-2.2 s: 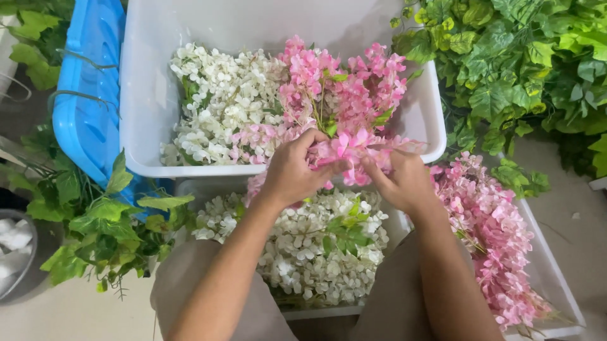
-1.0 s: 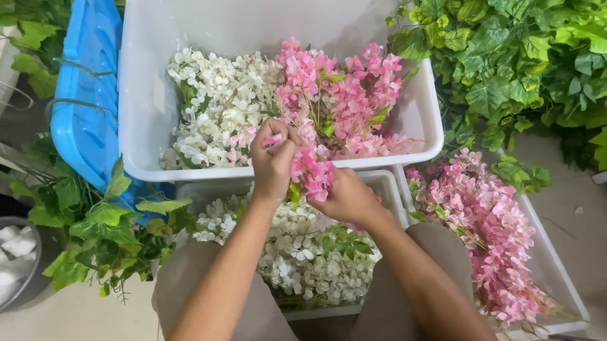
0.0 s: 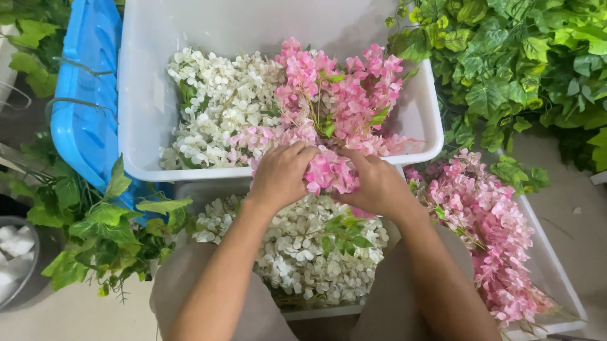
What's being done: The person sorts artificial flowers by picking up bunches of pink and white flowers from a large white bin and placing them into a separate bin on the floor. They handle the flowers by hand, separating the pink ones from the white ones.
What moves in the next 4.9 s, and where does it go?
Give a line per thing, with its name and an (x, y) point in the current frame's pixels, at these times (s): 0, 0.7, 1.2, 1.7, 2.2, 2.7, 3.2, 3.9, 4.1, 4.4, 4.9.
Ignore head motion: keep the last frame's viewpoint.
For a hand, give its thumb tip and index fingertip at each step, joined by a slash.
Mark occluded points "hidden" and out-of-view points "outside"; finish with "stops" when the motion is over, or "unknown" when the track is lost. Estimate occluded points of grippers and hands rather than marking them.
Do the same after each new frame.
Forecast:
pink artificial flower sprig: (330, 174) (334, 166) (363, 165) (459, 192) (513, 235) (492, 234) (469, 236) (462, 238) (479, 229) (479, 229) (475, 234)
left hand: (303, 175)/(317, 156) (302, 168)/(314, 149) (321, 169)/(340, 146) (420, 176)/(448, 162) (487, 209)/(513, 209) (483, 240)/(504, 223) (446, 220)/(469, 213) (436, 235)/(430, 225) (468, 198)/(470, 196) (487, 244)/(491, 229) (453, 259)/(466, 234)
right hand: (335, 199)/(339, 156) (354, 193)/(354, 157) (400, 188)/(389, 153) (490, 224)/(494, 187) (535, 264)/(548, 237) (477, 236)/(503, 222) (467, 278)/(489, 245) (473, 275)/(476, 252) (486, 268)/(487, 258) (483, 265)/(484, 259) (459, 266)/(483, 257)

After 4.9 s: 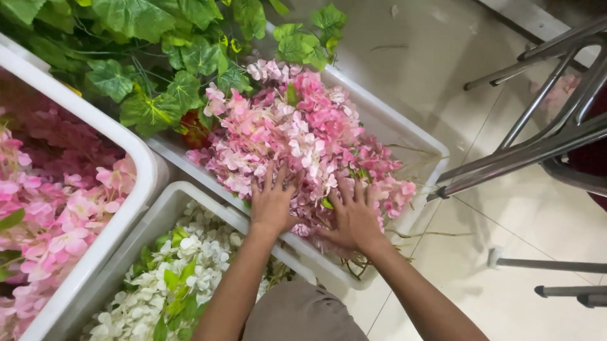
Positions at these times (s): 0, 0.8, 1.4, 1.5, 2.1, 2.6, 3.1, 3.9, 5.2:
left hand: (305, 225)/(300, 179) (304, 209)/(282, 161) (272, 233)/(229, 179) (246, 252)/(187, 197) outside outside outside outside outside
right hand: (310, 237)/(329, 194) (286, 228)/(300, 175) (261, 240)/(259, 169) (239, 259)/(227, 184) outside outside outside/(9, 284) outside outside

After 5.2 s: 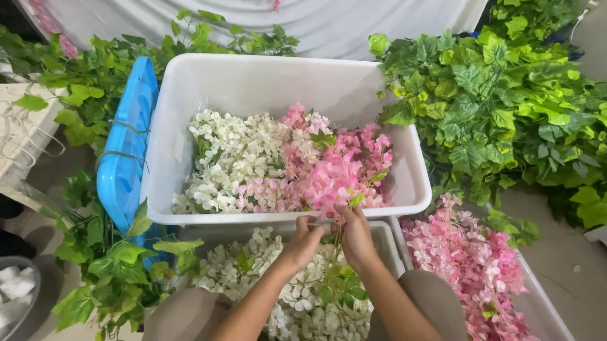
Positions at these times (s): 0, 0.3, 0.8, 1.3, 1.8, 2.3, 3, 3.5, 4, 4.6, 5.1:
pink artificial flower sprig: (334, 185) (321, 193) (338, 201) (337, 214) (323, 215) (312, 217) (329, 239) (307, 253) (316, 260) (323, 271) (304, 291)
left hand: (330, 227)/(316, 222) (323, 207)/(289, 207) (338, 235)/(332, 238) (335, 208)/(315, 189) (314, 192)/(279, 193) (315, 217)/(288, 184) (331, 205)/(305, 197) (313, 218)/(298, 202) (325, 236)/(328, 219) (329, 255)/(331, 206) (314, 243)/(327, 234)
right hand: (335, 205)/(340, 202) (289, 258)/(294, 243) (349, 201)/(337, 204) (333, 218)/(345, 194) (315, 234)/(322, 200) (334, 207)/(328, 217) (326, 221)/(324, 210) (305, 252)/(311, 228) (331, 205)/(337, 205) (340, 210)/(345, 195) (333, 243)/(314, 202)

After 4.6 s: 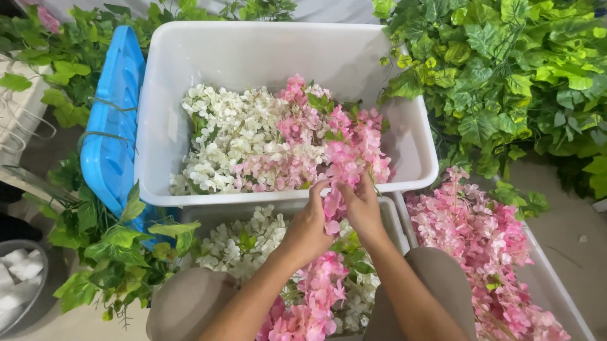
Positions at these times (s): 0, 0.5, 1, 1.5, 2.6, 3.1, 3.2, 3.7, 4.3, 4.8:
pink artificial flower sprig: (322, 251) (303, 272) (302, 268) (346, 187) (322, 198) (308, 195) (306, 193) (286, 190) (282, 238) (316, 219)
left hand: (328, 235)/(329, 184) (312, 223)/(326, 214) (321, 221)/(336, 181) (322, 246)/(309, 195) (308, 207)/(302, 187) (313, 199)/(304, 188) (312, 197)/(304, 185) (278, 182)/(275, 169) (342, 246)/(344, 197) (306, 227)/(308, 206)
right hand: (340, 188)/(344, 172) (331, 223)/(311, 180) (337, 226)/(325, 191) (396, 163)/(389, 149) (323, 217)/(328, 200) (297, 218)/(298, 202) (294, 220)/(294, 205) (298, 225)/(296, 218) (319, 226)/(321, 228) (329, 214)/(318, 201)

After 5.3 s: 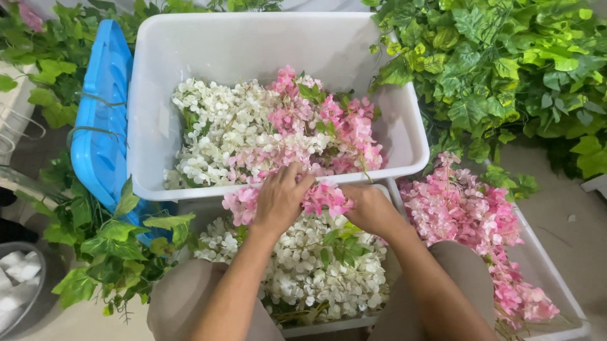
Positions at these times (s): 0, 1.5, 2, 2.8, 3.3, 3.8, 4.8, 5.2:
pink artificial flower sprig: (315, 199) (477, 234) (455, 234) (467, 223) hidden hidden hidden hidden
left hand: (300, 190)/(310, 180) (463, 248)/(462, 244) (447, 250)/(455, 220) (465, 230)/(470, 206) (474, 207)/(476, 171) (380, 167)/(367, 127) (319, 172)/(299, 151) (320, 169)/(301, 146)
right hand: (338, 204)/(343, 202) (484, 259)/(490, 242) (438, 254)/(464, 235) (445, 249)/(476, 226) (463, 212)/(496, 173) (376, 178)/(381, 130) (349, 167)/(362, 149) (339, 163)/(345, 151)

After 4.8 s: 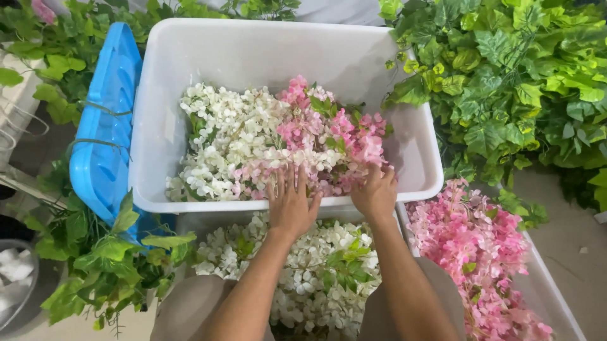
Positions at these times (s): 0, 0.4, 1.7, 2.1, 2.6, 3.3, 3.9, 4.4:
pink artificial flower sprig: (362, 142) (353, 142) (360, 166) (347, 170) (330, 165) (324, 203) (310, 199) (327, 205)
left hand: (323, 192)/(303, 167) (325, 190)/(306, 164) (362, 235)/(344, 238) (323, 185)/(312, 192) (307, 181)/(302, 170) (337, 181)/(299, 180) (294, 171)/(281, 162) (316, 201)/(311, 209)
right hand: (355, 185)/(370, 167) (344, 182)/(352, 169) (357, 198)/(354, 189) (314, 232)/(311, 208) (339, 193)/(332, 192) (307, 237)/(297, 230) (302, 232)/(311, 199) (334, 221)/(365, 166)

